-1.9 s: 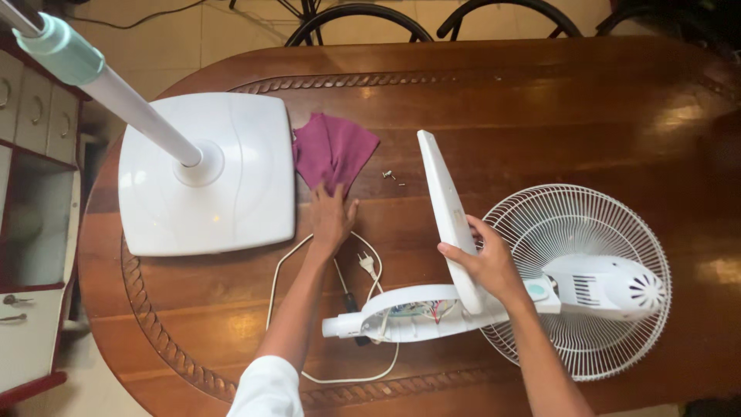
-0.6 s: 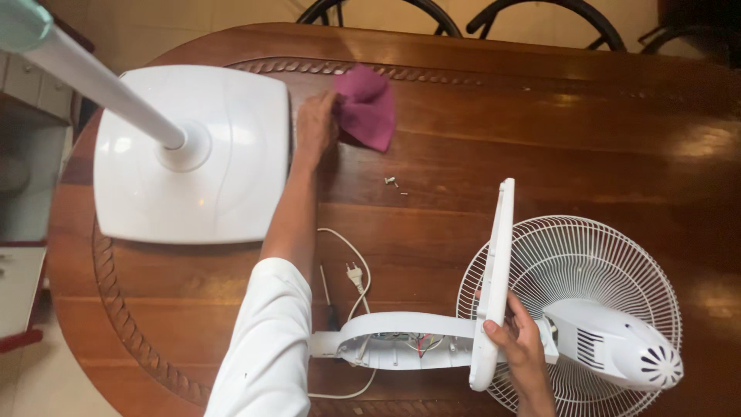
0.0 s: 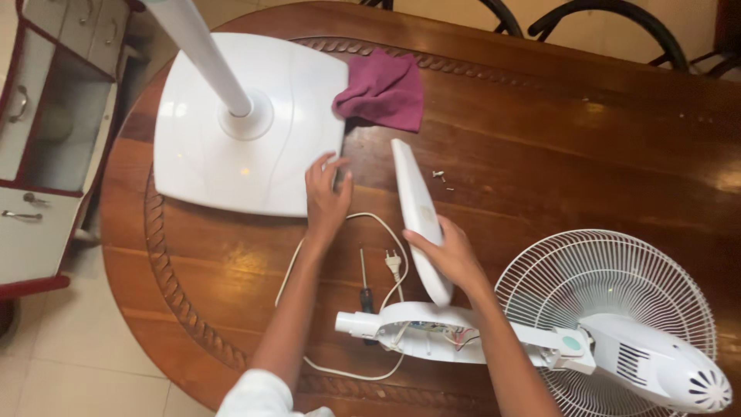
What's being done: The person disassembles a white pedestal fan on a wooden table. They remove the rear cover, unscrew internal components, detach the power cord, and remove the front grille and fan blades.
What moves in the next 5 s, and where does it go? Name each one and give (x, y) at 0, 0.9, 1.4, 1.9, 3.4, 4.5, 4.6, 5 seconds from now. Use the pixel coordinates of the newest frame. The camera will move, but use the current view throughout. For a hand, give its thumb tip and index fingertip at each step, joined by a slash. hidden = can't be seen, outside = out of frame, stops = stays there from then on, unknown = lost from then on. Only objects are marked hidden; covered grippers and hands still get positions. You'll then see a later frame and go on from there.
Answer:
long white plastic cover: (419, 220) (356, 154) (364, 155) stops
black and red screwdriver: (366, 295) (366, 295) (366, 295) (366, 295) (313, 319) (429, 386) (425, 382) (419, 374)
white fan head with neck: (567, 347) (567, 347) (567, 347) (567, 347) (567, 347) (582, 351) (582, 341) (579, 336)
white power cord with plug: (289, 269) (289, 269) (289, 269) (267, 295) (251, 352) stops
left hand: (348, 175)/(344, 160) (319, 247)/(321, 238) (314, 252)/(313, 233) (287, 286)/(282, 277) (293, 378)/(299, 375) (399, 373)/(407, 350) (400, 358)/(408, 335) (400, 363)/(402, 342)
right hand: (407, 237)/(427, 216) (342, 171)/(373, 135) (374, 190)/(391, 179) (407, 277)/(406, 257) outside outside outside outside

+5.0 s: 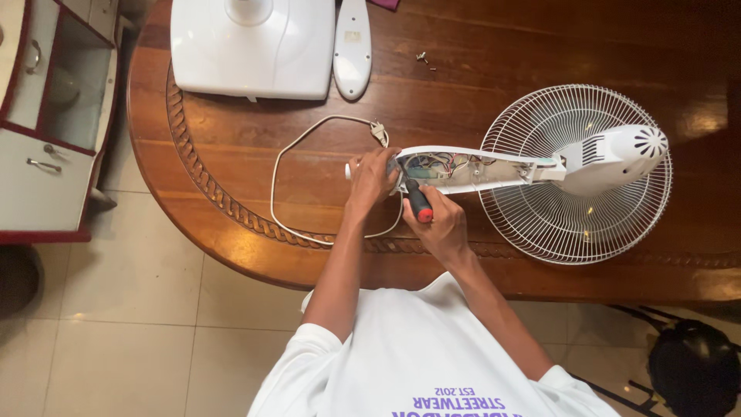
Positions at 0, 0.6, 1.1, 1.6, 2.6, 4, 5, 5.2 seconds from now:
black and red screwdriver: (415, 195) (417, 195) (408, 197) (400, 190) (400, 198) (397, 203) (387, 197) (391, 198)
left hand: (398, 170)/(398, 151) (399, 172)/(396, 149) (385, 172)/(398, 152) (384, 180)/(399, 152) (392, 171)/(396, 151) (403, 182)/(403, 189) (387, 175)/(403, 178) (395, 172)/(405, 179)
right hand: (405, 203)/(419, 192) (406, 202)/(419, 191) (398, 200)/(413, 184) (391, 215)/(396, 198) (396, 220)/(394, 196) (390, 217)/(391, 194) (386, 219)/(392, 182) (385, 224)/(389, 187)

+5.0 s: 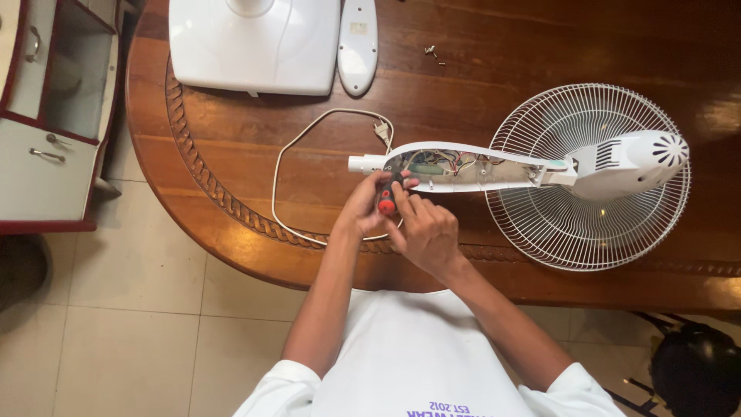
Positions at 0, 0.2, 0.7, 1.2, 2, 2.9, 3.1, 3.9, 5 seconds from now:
black and red screwdriver: (389, 193) (394, 194) (391, 196) (399, 195) (415, 192) (387, 192) (389, 197) (386, 181) (378, 175)
left hand: (390, 172)/(406, 175) (397, 169)/(408, 176) (389, 178)/(401, 180) (393, 173)/(408, 179) (411, 167)/(414, 177) (383, 169)/(393, 177) (390, 176)/(394, 181) (391, 156)/(405, 163) (388, 158)/(394, 133)
right hand: (387, 219)/(394, 181) (386, 224)/(390, 186) (394, 226)/(390, 191) (384, 224)/(394, 200) (410, 212)/(433, 191) (378, 200)/(405, 196) (370, 205)/(403, 203) (368, 200)/(397, 194) (360, 204)/(379, 185)

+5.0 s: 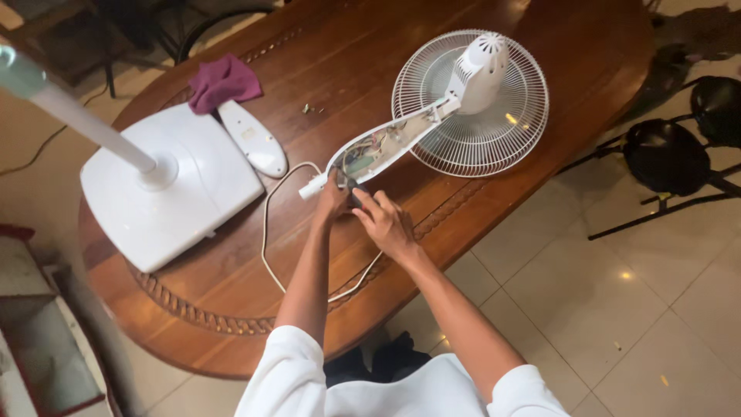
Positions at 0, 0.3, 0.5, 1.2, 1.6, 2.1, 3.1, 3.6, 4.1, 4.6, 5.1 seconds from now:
black and red screwdriver: (352, 193) (355, 186) (359, 185) (371, 196) (390, 216) (411, 227) (454, 134) (419, 70) (332, 93) (309, 99) (305, 99)
small metal screw: hidden hidden hidden hidden hidden (373, 205) (310, 154) hidden hidden hidden hidden
left hand: (349, 184)/(339, 166) (356, 182)/(347, 170) (352, 179)/(346, 167) (349, 174)/(349, 179) (356, 185)/(356, 185) (368, 188)/(368, 187) (309, 142)/(310, 141) (319, 117)/(317, 114) (305, 126)/(305, 128) (307, 120)/(305, 119) (308, 121)/(304, 120)
right hand: (357, 211)/(358, 187) (363, 204)/(371, 178) (369, 202)/(373, 179) (377, 220)/(383, 201) (397, 240)/(401, 220) (424, 252)/(429, 233) (449, 155)/(448, 153) (414, 85)/(415, 87) (333, 103)/(338, 106) (314, 110)/(317, 106) (309, 112)/(313, 103)

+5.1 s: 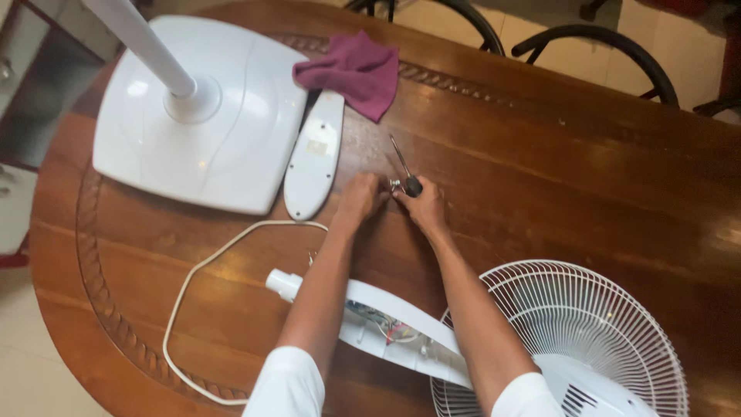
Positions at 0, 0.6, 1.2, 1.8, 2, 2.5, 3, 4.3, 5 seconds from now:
black and red screwdriver: (408, 174) (410, 173) (505, 266) outside outside outside outside outside outside
white fan head with neck: (521, 371) (521, 371) (521, 371) (521, 371) (521, 371) (521, 371) (528, 378) (536, 366) (527, 371)
left hand: (386, 195)/(385, 189) (389, 192)/(388, 184) (377, 180)/(376, 176) (282, 378)/(287, 398) (309, 395)/(308, 412) outside (373, 397)/(376, 381) (394, 335)/(391, 311) (386, 337)/(381, 311)
right hand: (396, 190)/(411, 185) (396, 196)/(415, 183) (484, 289)/(512, 275) outside outside outside outside outside outside

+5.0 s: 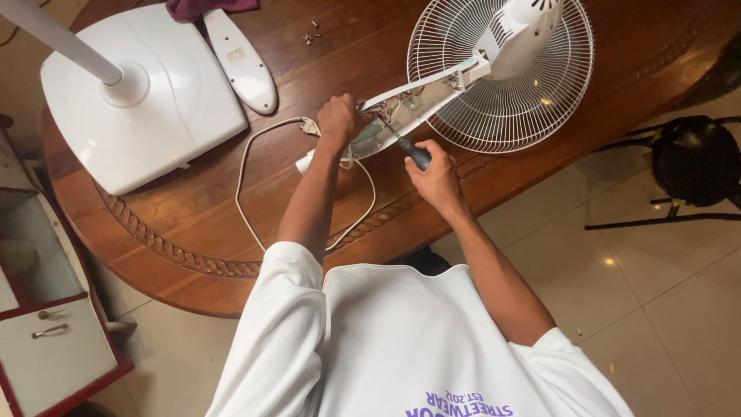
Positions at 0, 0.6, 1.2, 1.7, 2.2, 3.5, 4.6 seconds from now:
black and red screwdriver: (409, 147) (407, 148) (405, 143) (416, 155) (421, 164) (416, 149) (412, 149)
left hand: (373, 117)/(358, 106) (378, 134)/(369, 119) (380, 136)/(369, 115) (381, 139)/(370, 113) (372, 129)/(366, 130) (398, 130)/(409, 132) (395, 124)/(402, 126)
right hand: (407, 159)/(418, 148) (411, 160)/(416, 140) (409, 153)/(411, 154) (409, 145)/(409, 156) (419, 155)/(422, 169) (412, 160)/(428, 137) (405, 159)/(421, 136)

